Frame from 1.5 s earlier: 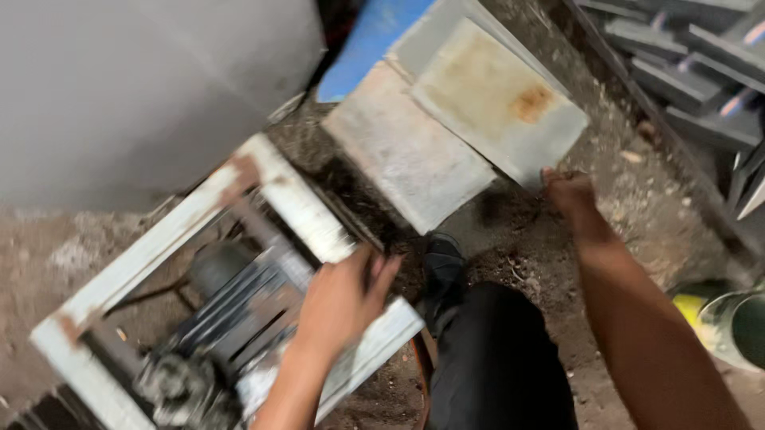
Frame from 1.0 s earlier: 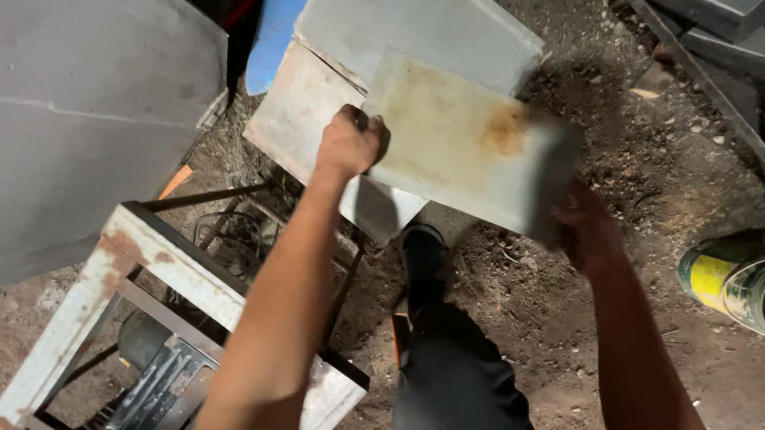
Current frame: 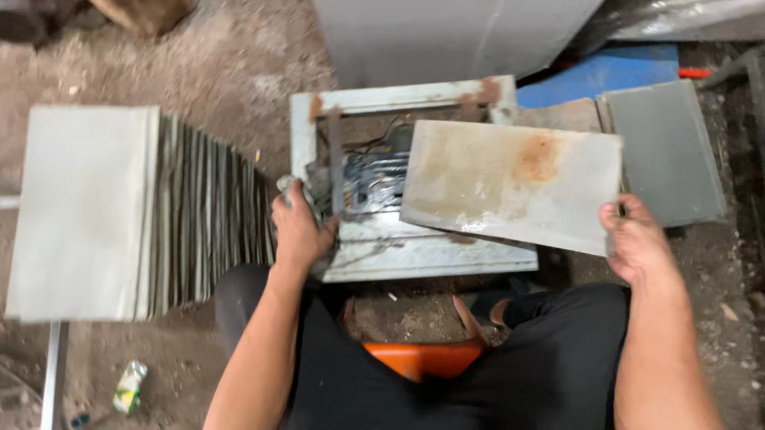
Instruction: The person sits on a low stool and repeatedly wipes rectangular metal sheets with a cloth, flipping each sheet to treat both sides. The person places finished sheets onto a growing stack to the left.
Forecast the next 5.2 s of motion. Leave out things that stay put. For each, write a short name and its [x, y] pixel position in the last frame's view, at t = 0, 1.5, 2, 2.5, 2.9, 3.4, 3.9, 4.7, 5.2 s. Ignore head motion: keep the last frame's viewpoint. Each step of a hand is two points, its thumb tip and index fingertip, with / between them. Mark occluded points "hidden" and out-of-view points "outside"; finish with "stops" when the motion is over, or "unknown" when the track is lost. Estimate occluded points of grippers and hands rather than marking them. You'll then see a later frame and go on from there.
rust-stained metal sheet: [512, 185] [435, 213] stops
crumpled gray cloth: [305, 201] [430, 222] [447, 231] [431, 176] [447, 219] [452, 201] [456, 184] [338, 197] [339, 173]
left hand: [340, 218]/[310, 177] [420, 228]/[421, 195] [447, 250]/[438, 214] [415, 182]/[419, 166] [462, 242]/[468, 210] [455, 210]/[450, 200] [460, 227]/[460, 184] [358, 196]/[353, 182] [367, 176]/[358, 166]
right hand: [608, 211]/[616, 204] [504, 222]/[513, 189] [503, 223]/[511, 189] [501, 220]/[510, 188] [503, 226]/[511, 189] [502, 220]/[511, 188] [504, 221]/[514, 189] [504, 222]/[513, 190] [505, 221]/[517, 194]

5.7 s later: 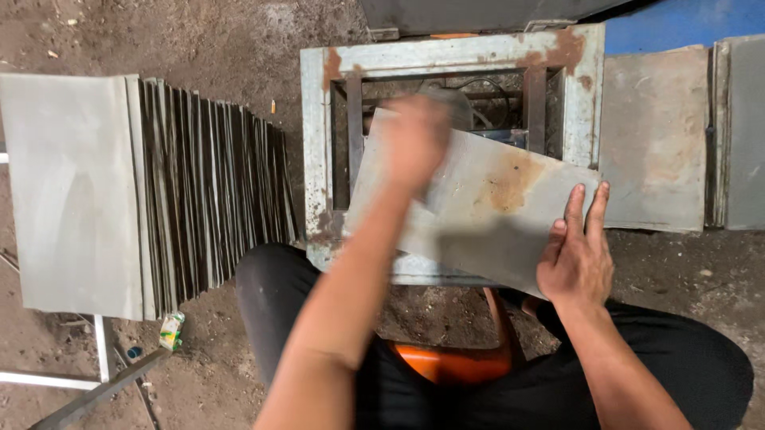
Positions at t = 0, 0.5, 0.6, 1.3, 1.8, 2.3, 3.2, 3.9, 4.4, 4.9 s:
rust-stained metal sheet: [470, 202] [475, 199] [475, 198] [472, 196] [467, 192] [468, 200] [450, 210] [453, 217] [457, 218] [462, 208]
crumpled gray cloth: [430, 119] [464, 135] [366, 129] [374, 198] [354, 197] [471, 170] [548, 108] [443, 233] [420, 233] [382, 181]
left hand: [445, 134]/[441, 116] [479, 158]/[482, 130] [400, 128]/[394, 109] [401, 196]/[391, 187] [373, 178]/[353, 170] [437, 227]/[394, 168] [445, 272]/[386, 213] [436, 272]/[381, 210] [431, 301]/[381, 213] [440, 298]/[386, 210]
right hand: [561, 227]/[583, 186] [561, 224]/[581, 184] [560, 223]/[581, 183] [556, 219]/[576, 178] [550, 198]/[564, 163] [445, 190]/[462, 149] [518, 128]/[532, 108] [453, 238]/[458, 230] [423, 252]/[429, 243] [390, 198]/[391, 186]

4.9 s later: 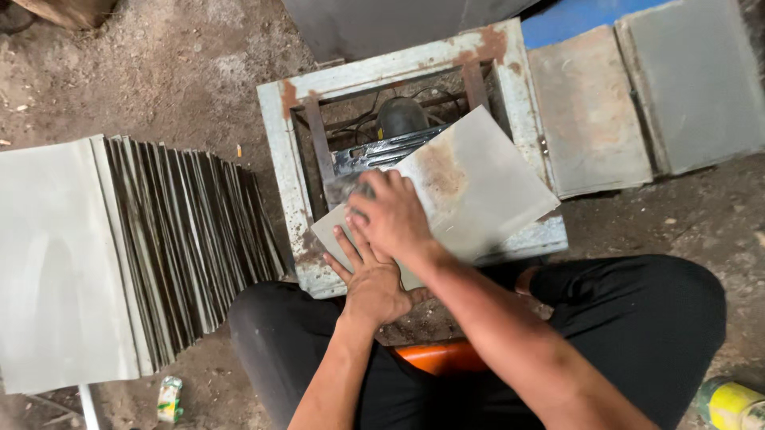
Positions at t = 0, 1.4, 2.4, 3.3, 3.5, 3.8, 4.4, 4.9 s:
rust-stained metal sheet: [436, 203] [449, 183] [454, 181] [455, 184] [453, 182] [463, 181] stops
crumpled gray cloth: [356, 193] [548, 154] [389, 200] [500, 114] [364, 159] [549, 98] [603, 111] [496, 183]
left hand: [434, 293]/[366, 220] [432, 269]/[414, 206] [378, 258]/[351, 184] [383, 263]/[353, 189] [381, 260]/[350, 187] [395, 259]/[364, 181] [388, 253]/[359, 182] [502, 198]/[474, 150]
right hand: [367, 208]/[366, 196] [560, 148]/[562, 134] [399, 221]/[397, 208] [482, 112]/[489, 112] [379, 175]/[379, 163] [521, 112]/[526, 97] [587, 110]/[592, 96] [581, 132]/[588, 131]

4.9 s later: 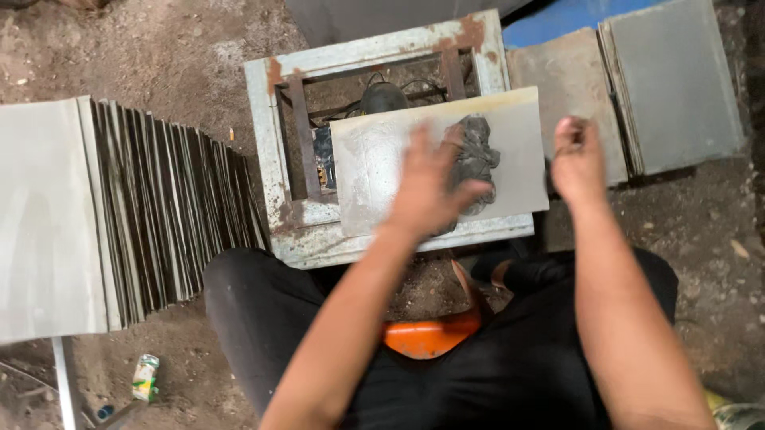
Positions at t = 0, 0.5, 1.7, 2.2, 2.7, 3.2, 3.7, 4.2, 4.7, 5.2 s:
rust-stained metal sheet: [440, 162] [442, 159] [440, 161] [436, 167] [435, 191] [430, 192] [434, 191] [432, 190] stops
crumpled gray cloth: [470, 167] [323, 161] [376, 115] [299, 107] [451, 147] [471, 139] [407, 192] [382, 208] [325, 159] [317, 143]
left hand: [475, 182]/[450, 134] [363, 173]/[355, 163] [409, 110]/[405, 92] [300, 98]/[297, 87] [461, 171]/[465, 159] [500, 168]/[500, 146] [432, 202]/[422, 179] [415, 210]/[396, 191] [372, 147]/[356, 136] [338, 145]/[325, 131]
right hand: [556, 124]/[564, 126] [531, 144]/[534, 160] [539, 148]/[539, 161] [534, 156]/[535, 169] [513, 172]/[537, 179] [517, 172]/[538, 180] [518, 168]/[535, 178] [517, 167]/[530, 177] [517, 169]/[529, 176] [511, 160]/[531, 164]

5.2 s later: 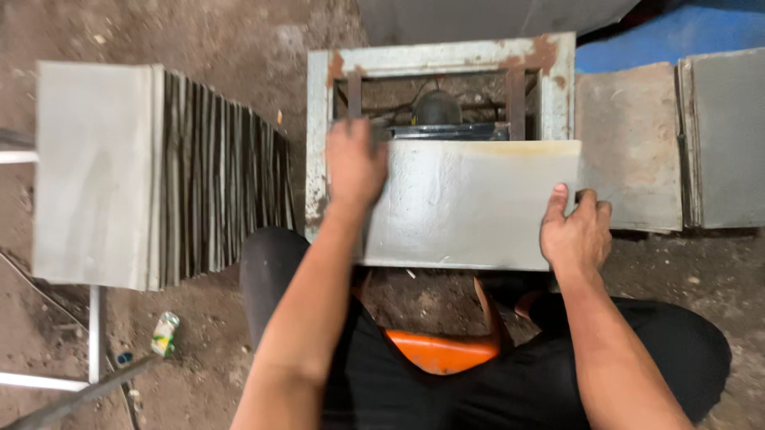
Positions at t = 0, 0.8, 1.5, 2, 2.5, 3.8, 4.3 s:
rust-stained metal sheet: [469, 204] [461, 199] [451, 199] [457, 198] [466, 194] [442, 156] [145, 177]
crumpled gray cloth: [365, 141] [427, 169] [579, 143] [616, 217] [598, 179] hidden [237, 45]
left hand: [385, 146]/[374, 130] [406, 232]/[397, 166] [412, 239]/[395, 169] [411, 240]/[394, 166] [420, 235]/[403, 163] [317, 176]/[313, 181] [101, 286]/[115, 291]
right hand: [560, 189]/[580, 196] [438, 194]/[424, 173] [538, 154]/[542, 147] [584, 206]/[591, 197] [592, 187]/[588, 183] [483, 133]/[513, 113] [202, 57]/[216, 29]

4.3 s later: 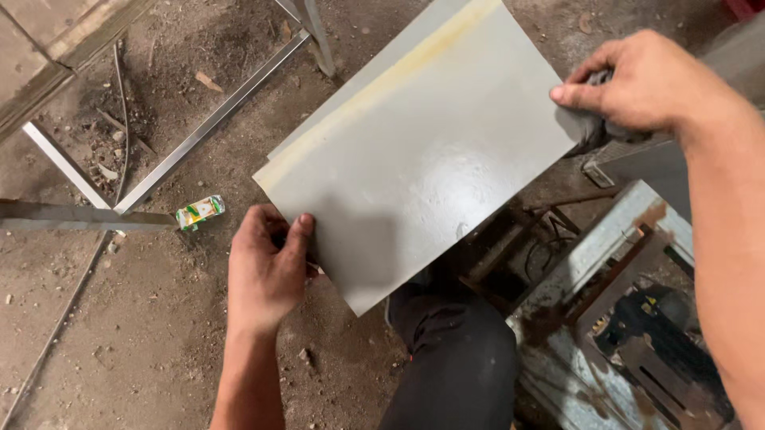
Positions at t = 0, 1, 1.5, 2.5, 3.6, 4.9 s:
rust-stained metal sheet: [421, 146] [413, 131] [426, 133] hidden hidden [454, 145]
crumpled gray cloth: [598, 117] [569, 132] [616, 187] [566, 355] [528, 305] [583, 329]
plain gray metal sheet: hidden hidden hidden outside outside [629, 379]
left hand: [309, 214]/[304, 220] [363, 248]/[330, 255] [370, 258]/[358, 272] [574, 350]/[577, 309] [499, 339]/[541, 300] [630, 317]/[597, 273]
right hand: [561, 96]/[587, 83] [560, 101]/[572, 79] [626, 171]/[642, 159] outside outside outside

